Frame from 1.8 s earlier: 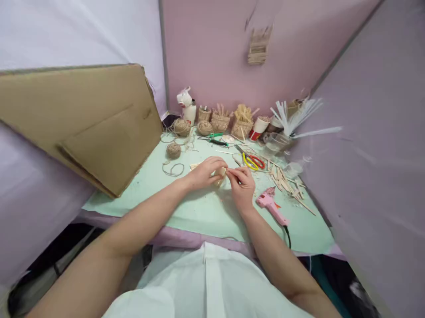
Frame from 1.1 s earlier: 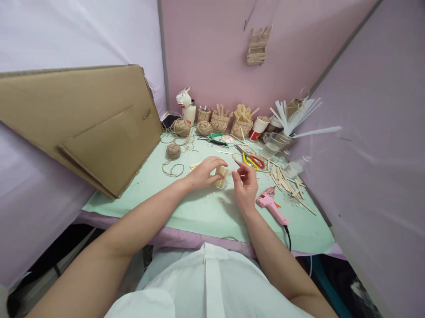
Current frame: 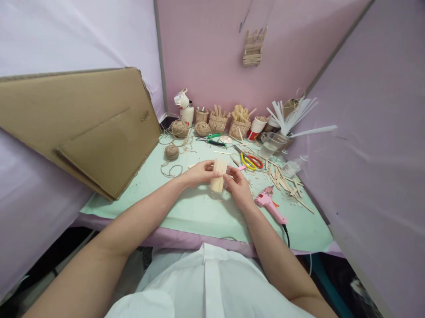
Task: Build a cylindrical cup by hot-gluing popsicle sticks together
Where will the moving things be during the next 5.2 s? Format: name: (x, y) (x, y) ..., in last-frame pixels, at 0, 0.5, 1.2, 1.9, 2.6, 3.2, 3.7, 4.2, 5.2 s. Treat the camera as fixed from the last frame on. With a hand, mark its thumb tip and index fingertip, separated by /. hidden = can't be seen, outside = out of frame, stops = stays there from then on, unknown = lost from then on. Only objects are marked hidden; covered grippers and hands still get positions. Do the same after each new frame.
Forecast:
left hand: (225, 175)/(225, 167) (226, 174)/(222, 165) (226, 175)/(221, 165) (225, 175)/(221, 166) (223, 174)/(219, 160) stops

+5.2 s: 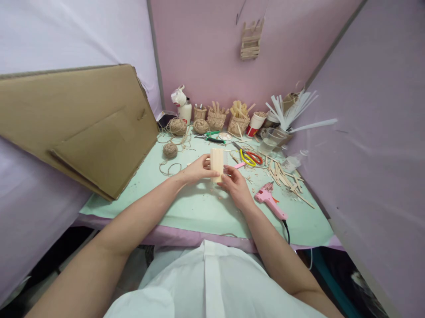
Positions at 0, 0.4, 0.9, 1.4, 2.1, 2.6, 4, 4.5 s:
left hand: (220, 175)/(217, 158) (219, 181)/(221, 160) (217, 182)/(222, 157) (217, 183)/(220, 160) (216, 184)/(219, 160) (213, 183)/(220, 161) (201, 165)/(201, 166) (198, 157)/(200, 159)
right hand: (221, 174)/(222, 166) (230, 161)/(229, 157) (227, 163)/(227, 166) (220, 174)/(222, 162) (218, 181)/(232, 154) (221, 174)/(235, 155) (218, 179)/(233, 159) (217, 177)/(231, 158)

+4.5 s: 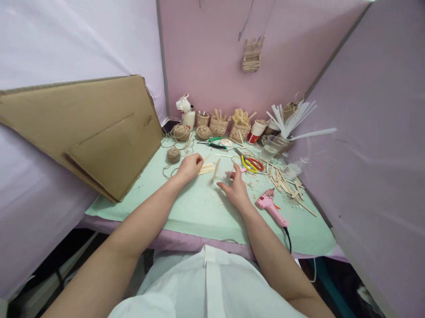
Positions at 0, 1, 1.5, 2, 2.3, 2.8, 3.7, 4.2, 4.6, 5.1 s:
clear plastic cup with popsicle sticks glued on: (221, 174) (222, 184) stops
wooden popsicle stick: (206, 159) (216, 188) (217, 196) (214, 188) (203, 169) (203, 164) (211, 179) stops
pink hot glue gun: (269, 206) (269, 206) (269, 206) (269, 205) (268, 204) (270, 195) (243, 189) stops
left hand: (201, 163)/(203, 164) (222, 188)/(217, 186) (219, 195)/(222, 193) (214, 190)/(216, 187) (203, 165)/(204, 163) (204, 162)/(205, 161) (213, 175)/(216, 172) stops
right hand: (219, 182)/(233, 163) (229, 171)/(228, 176) (228, 179)/(228, 185) (251, 182)/(251, 177) (271, 206)/(279, 205) (267, 200)/(271, 201) (243, 198)/(232, 191) (242, 198)/(232, 195) (241, 198)/(233, 200) (242, 198)/(234, 199)

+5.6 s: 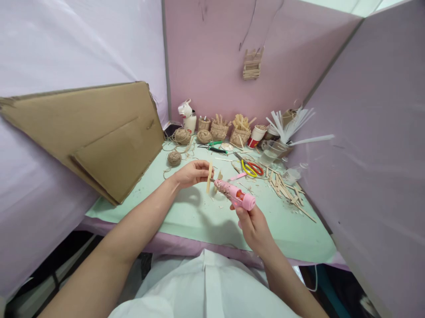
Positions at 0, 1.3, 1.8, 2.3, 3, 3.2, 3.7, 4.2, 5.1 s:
wooden popsicle stick: (209, 178) (208, 172) (218, 186) (223, 192) (226, 191) (226, 190) (225, 188) stops
pink hot glue gun: (237, 196) (261, 201) (261, 204) (263, 208) stops
left hand: (211, 173)/(212, 171) (209, 168)/(209, 165) (220, 186)/(220, 183) (221, 184)/(220, 181) (226, 179)/(226, 182) stops
right hand: (237, 204)/(231, 207) (257, 206)/(264, 209) (251, 187)/(251, 193) (233, 182)/(234, 190) (234, 186)/(233, 189) (234, 186)/(233, 187) (230, 185)/(230, 187) stops

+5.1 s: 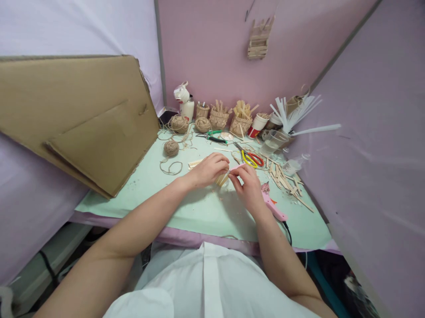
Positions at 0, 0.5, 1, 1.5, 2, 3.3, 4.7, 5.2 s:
left hand: (227, 170)/(227, 173) (226, 172)/(227, 173) (228, 174)/(228, 174) (228, 173)/(228, 174) (228, 173)/(227, 174) (228, 177)/(230, 165) (228, 176)/(229, 167) (229, 182)/(229, 173)
right hand: (230, 174)/(229, 177) (230, 175)/(225, 175) (231, 175)/(227, 174) (234, 179)/(228, 171) (234, 178)/(230, 171) (231, 175)/(233, 165) (228, 176)/(230, 167) (234, 172)/(235, 168)

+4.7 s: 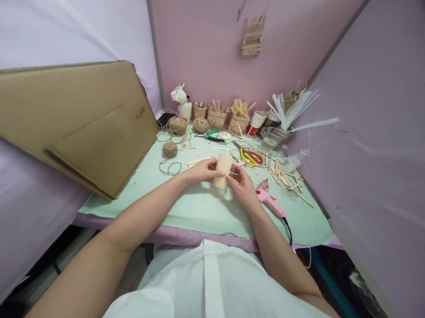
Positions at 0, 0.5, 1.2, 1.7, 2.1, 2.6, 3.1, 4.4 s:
right hand: (226, 175)/(229, 165) (231, 170)/(233, 166) (231, 171)/(234, 167) (229, 171)/(233, 165) (224, 175)/(229, 165) (228, 172)/(233, 163) (230, 170)/(233, 163) (226, 174)/(236, 154)

